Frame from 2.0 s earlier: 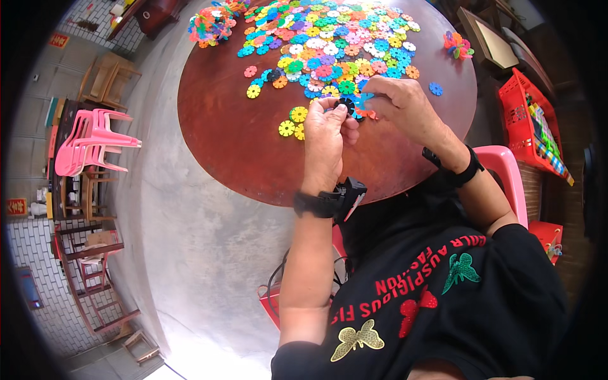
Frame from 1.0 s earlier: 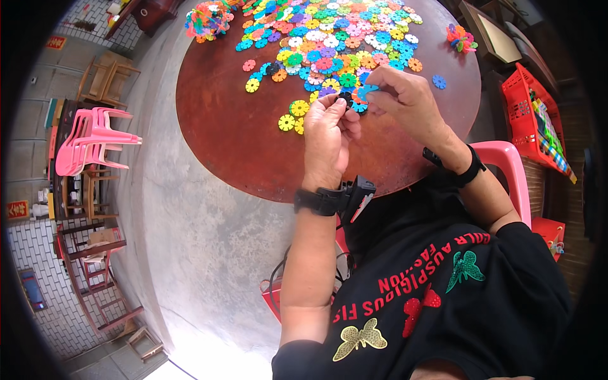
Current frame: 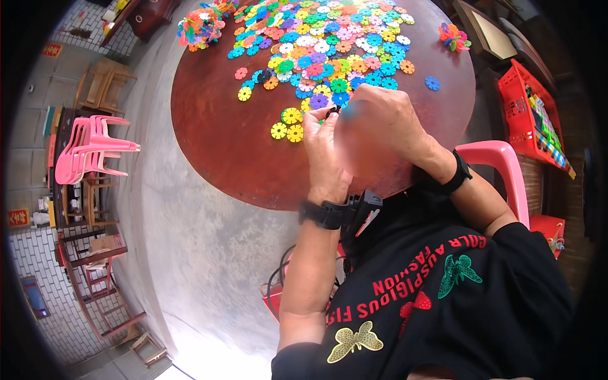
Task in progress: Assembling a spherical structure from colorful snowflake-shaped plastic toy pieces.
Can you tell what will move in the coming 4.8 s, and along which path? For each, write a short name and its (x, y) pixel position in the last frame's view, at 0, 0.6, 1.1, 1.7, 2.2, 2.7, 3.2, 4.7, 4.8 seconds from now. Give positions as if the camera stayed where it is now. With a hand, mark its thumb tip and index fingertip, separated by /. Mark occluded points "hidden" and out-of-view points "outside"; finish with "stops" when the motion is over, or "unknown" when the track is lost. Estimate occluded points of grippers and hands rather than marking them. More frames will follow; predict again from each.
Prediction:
black snowflake piece (core of assembly): (333, 112) (360, 129) (353, 123) (352, 118) (359, 120) (352, 119) (336, 117) (345, 122) (339, 124)
light blue snowflake piece: (348, 111) (369, 109) (364, 108) (365, 108) (367, 113) (361, 111) hidden hidden hidden
left hand: (332, 108)/(332, 105) (354, 103)/(361, 119) (345, 97)/(356, 112) (336, 95)/(352, 109) (346, 98)/(352, 105) (341, 99)/(350, 108) (355, 102)/(359, 97) (334, 98)/(345, 115) (325, 96)/(338, 109)
right hand: (355, 106)/(361, 100) (378, 110)/(373, 98) (370, 111)/(369, 98) (370, 112)/(373, 102) (376, 112)/(381, 108) (370, 113)/(373, 104) (365, 114)/(366, 107) (365, 128)/(374, 124) (362, 128)/(372, 124)

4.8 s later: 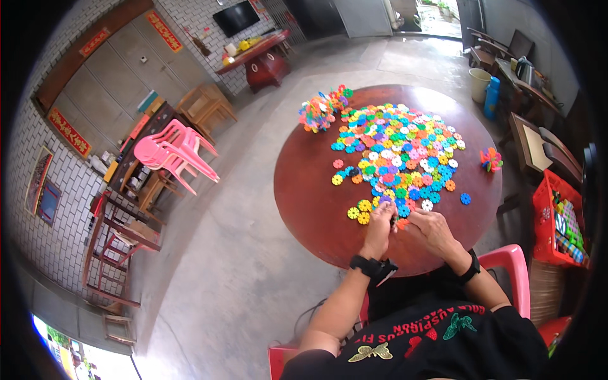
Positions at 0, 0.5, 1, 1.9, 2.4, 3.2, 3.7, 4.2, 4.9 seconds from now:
black snowflake piece (core of assembly): (393, 219) (400, 221) (401, 224) (398, 221) (398, 223) (401, 225) (408, 229) (412, 226) (413, 228)
orange snowflake piece: (402, 224) (405, 220) (405, 221) (404, 221) (403, 224) (403, 226) (410, 224) (414, 220) (416, 221)
left hand: (389, 198)/(395, 209) (396, 202)/(403, 210) (400, 206)/(405, 211) (401, 206)/(393, 201) (397, 207)/(398, 206) (403, 210)/(406, 206) (407, 206)/(415, 211) (411, 213)/(416, 214) (413, 217)/(417, 217)
right hand: (407, 224)/(414, 223) (410, 221)/(416, 220) (411, 219)/(416, 219) (413, 220)/(414, 217) (411, 224)/(412, 220) (407, 226)/(411, 224) (416, 223)/(418, 220) (420, 217)/(426, 214) (424, 219)/(427, 214)

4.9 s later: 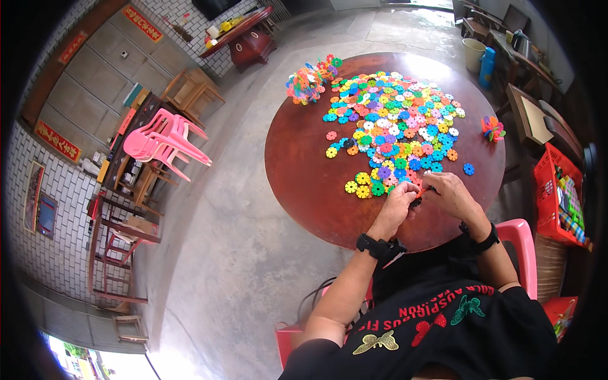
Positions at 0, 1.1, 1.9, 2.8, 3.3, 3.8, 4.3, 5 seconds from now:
black snowflake piece (core of assembly): (416, 201) (409, 200) (401, 190) (399, 189) (396, 186) (400, 194) (399, 195) (402, 203)
orange snowflake piece: (418, 194) hidden hidden hidden (393, 181) (397, 186) (396, 188) (403, 192)
light blue snowflake piece: hidden hidden (424, 181) (414, 192) (412, 185) (412, 187) (410, 193) (408, 198)
left hand: (414, 189)/(419, 189) (407, 187)/(412, 178) (394, 182)/(397, 168) (391, 169)/(400, 168) (384, 164)/(400, 170) (391, 168)/(405, 178) (393, 171)/(405, 180) (399, 181)/(407, 186)
right hand: (427, 191)/(430, 186) (425, 185)/(425, 169) (428, 182)/(426, 175) (420, 192)/(420, 186) (419, 184)/(421, 178) (420, 189)/(424, 184) (419, 193)/(413, 181) (416, 198)/(412, 190)

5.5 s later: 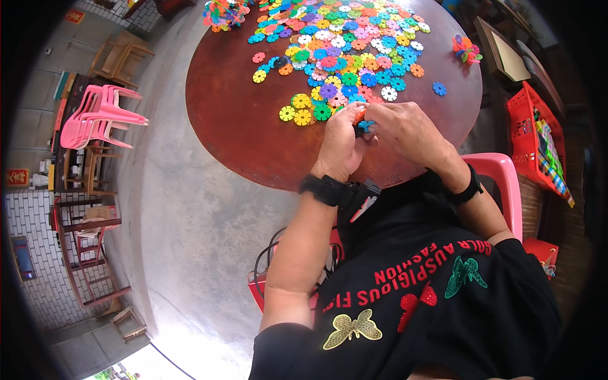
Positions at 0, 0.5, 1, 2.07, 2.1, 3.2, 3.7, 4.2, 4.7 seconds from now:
black snowflake piece (core of assembly): (360, 130) (361, 133) (373, 127) (367, 112) (367, 111) (364, 129) (370, 130) (337, 116) (339, 105)
orange snowflake piece: (358, 118) hidden hidden hidden hidden hidden hidden hidden (327, 109)
light blue snowflake piece: (366, 124) (365, 126) (379, 117) (361, 100) (360, 100) (367, 116) (371, 115) hidden hidden
white snowflake piece: (389, 93) (389, 93) (389, 93) (398, 98) (396, 99) (376, 123) (377, 123) (340, 100) (332, 92)
left hand: (356, 103)/(368, 102) (360, 105)/(373, 105) (365, 100)/(375, 105) (354, 97)/(354, 89) (354, 96)/(355, 89) (359, 98)/(375, 104) (361, 97)/(376, 110) (332, 92)/(335, 86) (324, 92)/(323, 87)
right hand: (375, 127)/(375, 114) (374, 126)/(376, 116) (391, 114)/(386, 106) (398, 94)/(396, 84) (398, 95)/(395, 84) (383, 122)/(382, 114) (384, 122)/(382, 113) (415, 83)/(407, 74) (409, 92)/(401, 81)

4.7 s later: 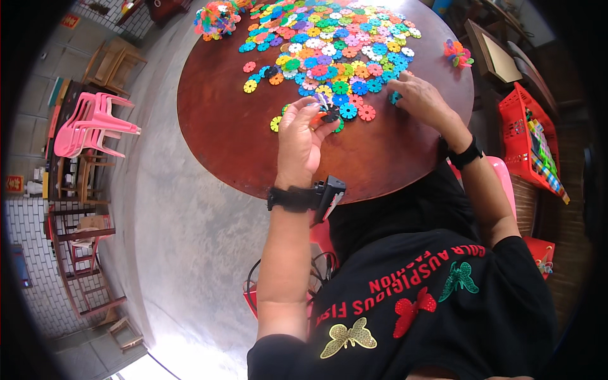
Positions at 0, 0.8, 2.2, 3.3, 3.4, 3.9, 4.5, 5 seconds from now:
black snowflake piece (core of assembly): (330, 114) (329, 111) (343, 134) (345, 139) (346, 140) (354, 134) (323, 113) (333, 113)
white snowflake piece: (322, 101) (316, 100) (346, 120) (350, 126) (349, 126) (358, 119) hidden hidden
teal snowflake piece: (394, 97) (399, 109) stops
dark blue snowflake piece: hidden hidden (360, 128) (356, 136) (356, 136) (362, 127) (320, 100) (331, 102)
left hand: (314, 101)/(313, 96) (310, 99)/(313, 90) (338, 100)/(342, 109) (343, 103)/(347, 112) (343, 103)/(347, 112) (356, 104)/(363, 109) (307, 95)/(308, 89) (315, 96)/(319, 94)
right hand: (400, 98)/(392, 87) (370, 85)/(366, 79) (369, 127)/(371, 118) (367, 137)/(364, 124) (365, 138)/(357, 121) (372, 126)/(364, 112) (370, 114)/(370, 103) (371, 114)/(370, 109)

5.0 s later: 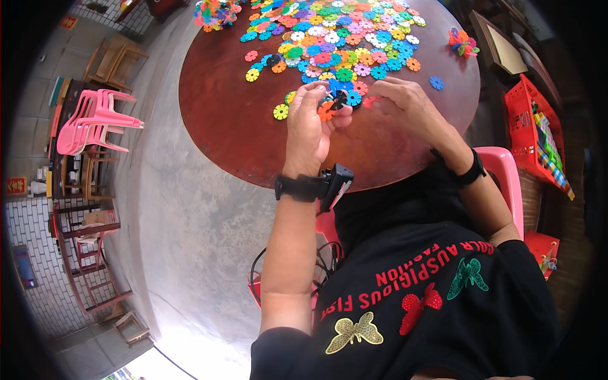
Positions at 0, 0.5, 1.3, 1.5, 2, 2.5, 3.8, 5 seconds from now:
black snowflake piece (core of assembly): (337, 100) (351, 115) (323, 102) (322, 102) (330, 105) (332, 107) (318, 101) (320, 104)
orange snowflake piece: (326, 111) (342, 117) (314, 108) (311, 110) (317, 112) (322, 111) hidden (310, 110)
white snowflake piece: hidden (346, 106) (317, 98) (310, 96) (319, 95) (323, 101) hidden hidden
dark blue snowflake piece: (335, 88) (354, 100) (319, 88) (318, 88) (328, 90) (330, 91) (311, 85) (316, 89)
coral red snowflake piece: (371, 101) (367, 107) (402, 110) hidden hidden hidden (404, 111) hidden
sky blue snowflake piece: (353, 98) (353, 98) (353, 98) (353, 98) (366, 104) (377, 109) (390, 113) hidden
black snowflake piece: hidden hidden hidden hidden (355, 101) (355, 101) (355, 101) (373, 103)
left hand: (318, 83)/(323, 81) (345, 88)/(349, 90) (306, 78)/(312, 86) (293, 77)/(308, 85) (286, 74)/(318, 84) (321, 80)/(327, 86) (278, 77)/(301, 84) (302, 79)/(309, 84)
right hand: (376, 101)/(376, 96) (375, 104)/(377, 99) (402, 100)/(397, 89) (369, 91)/(359, 77) (372, 101)/(364, 90) (384, 106)/(379, 96) (353, 86)/(360, 73) (381, 112)/(384, 105)

